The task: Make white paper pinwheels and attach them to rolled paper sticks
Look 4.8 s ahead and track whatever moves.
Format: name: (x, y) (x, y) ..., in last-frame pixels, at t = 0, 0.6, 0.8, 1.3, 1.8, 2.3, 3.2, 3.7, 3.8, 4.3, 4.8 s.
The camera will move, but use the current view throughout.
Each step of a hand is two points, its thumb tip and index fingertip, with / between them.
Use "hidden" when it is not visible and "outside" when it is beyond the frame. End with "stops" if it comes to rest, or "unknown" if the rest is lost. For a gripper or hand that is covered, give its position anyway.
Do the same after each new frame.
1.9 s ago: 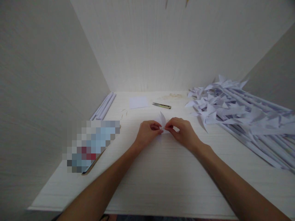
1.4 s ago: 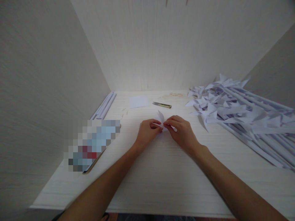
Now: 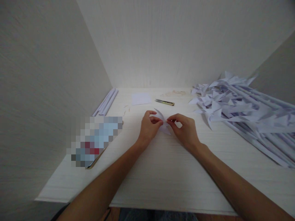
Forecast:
left hand: (163, 122)/(157, 114) (162, 121)/(155, 116) (163, 121)/(157, 116) (158, 115)/(157, 114) (145, 131)/(154, 129) (153, 128)/(155, 131) (159, 129)/(162, 127) (160, 127)/(162, 127) (160, 127)/(162, 127) stops
right hand: (169, 121)/(166, 123) (167, 121)/(164, 123) (168, 120)/(165, 122) (171, 118)/(169, 118) (172, 118)/(169, 118) (171, 119)/(169, 118) (169, 119)/(169, 118) (168, 119)/(169, 117) (167, 119)/(168, 118) (167, 120)/(165, 121) (168, 121)/(164, 123)

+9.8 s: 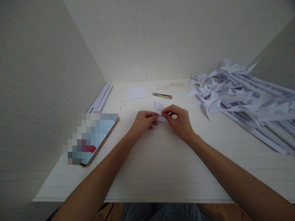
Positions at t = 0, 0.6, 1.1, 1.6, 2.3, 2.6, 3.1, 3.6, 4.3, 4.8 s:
white paper pinwheel: (160, 114) (163, 112) (157, 115) (154, 117) (156, 118) (157, 120) stops
left hand: (158, 117)/(161, 117) (143, 107)/(141, 109) (150, 110)/(144, 107) (148, 112)/(146, 114) (150, 112)/(149, 111) (151, 114)/(152, 113) (150, 116)/(149, 104) (151, 113)/(149, 112) (152, 114)/(155, 114) (153, 115)/(151, 119)
right hand: (164, 113)/(162, 115) (173, 108)/(172, 107) (166, 114)/(165, 114) (163, 117)/(162, 118) stops

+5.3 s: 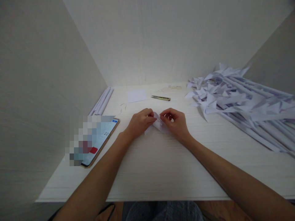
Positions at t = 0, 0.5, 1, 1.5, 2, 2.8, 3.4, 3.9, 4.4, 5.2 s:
white paper pinwheel: (157, 123) (159, 125) (159, 126) (160, 126) (161, 127) (161, 127) (161, 129) (159, 130) stops
left hand: (155, 120)/(154, 122) (156, 121)/(158, 121) (159, 125)/(156, 124) (162, 125)/(156, 124) (163, 126)/(158, 125) (162, 127)/(158, 125) (159, 128)/(159, 128) stops
right hand: (162, 117)/(160, 117) (161, 115)/(161, 114) (161, 116)/(160, 115) (161, 116)/(161, 116) (162, 117)/(162, 116) (161, 117)/(161, 117) (161, 121)/(161, 119) (160, 120)/(160, 120) (160, 121)/(159, 122) (161, 122)/(160, 124)

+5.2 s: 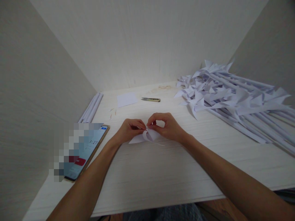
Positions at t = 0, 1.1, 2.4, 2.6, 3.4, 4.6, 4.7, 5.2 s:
white paper pinwheel: (147, 135) (148, 134) (147, 133) (147, 133) (147, 132) (147, 129) (147, 123) (148, 119)
left hand: (148, 132)/(147, 131) (147, 130)/(147, 130) (146, 129)/(148, 130) (145, 128)/(148, 129) (146, 129)/(148, 128) (145, 126)/(147, 123) (144, 124)/(146, 116) (147, 121)/(146, 112)
right hand: (149, 126)/(148, 128) (149, 125)/(149, 127) (151, 131)/(148, 128) (151, 130)/(148, 128) (153, 130)/(148, 127) (152, 126)/(147, 125) (153, 123)/(146, 120) (155, 119)/(148, 115)

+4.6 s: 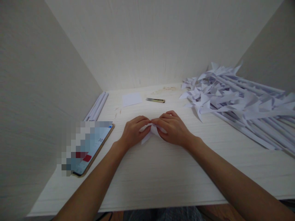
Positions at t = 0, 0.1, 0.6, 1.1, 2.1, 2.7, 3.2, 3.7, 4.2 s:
white paper pinwheel: (152, 130) (153, 123) (154, 119) (149, 116) (154, 114) (157, 113) (157, 113) (155, 112) (155, 114)
left hand: (150, 126)/(153, 123) (150, 124)/(152, 116) (153, 121)/(151, 112) (141, 119)/(146, 111) (143, 121)/(150, 110) (146, 122)/(154, 114) (148, 125)/(151, 109) (153, 120)/(148, 107) (152, 122)/(144, 104)
right hand: (158, 126)/(152, 125) (159, 124)/(152, 120) (161, 119)/(154, 115) (156, 121)/(156, 122) (154, 119)/(153, 123) (158, 118)/(156, 126) (158, 118)/(157, 126) (155, 117)/(158, 111) (154, 120)/(154, 109)

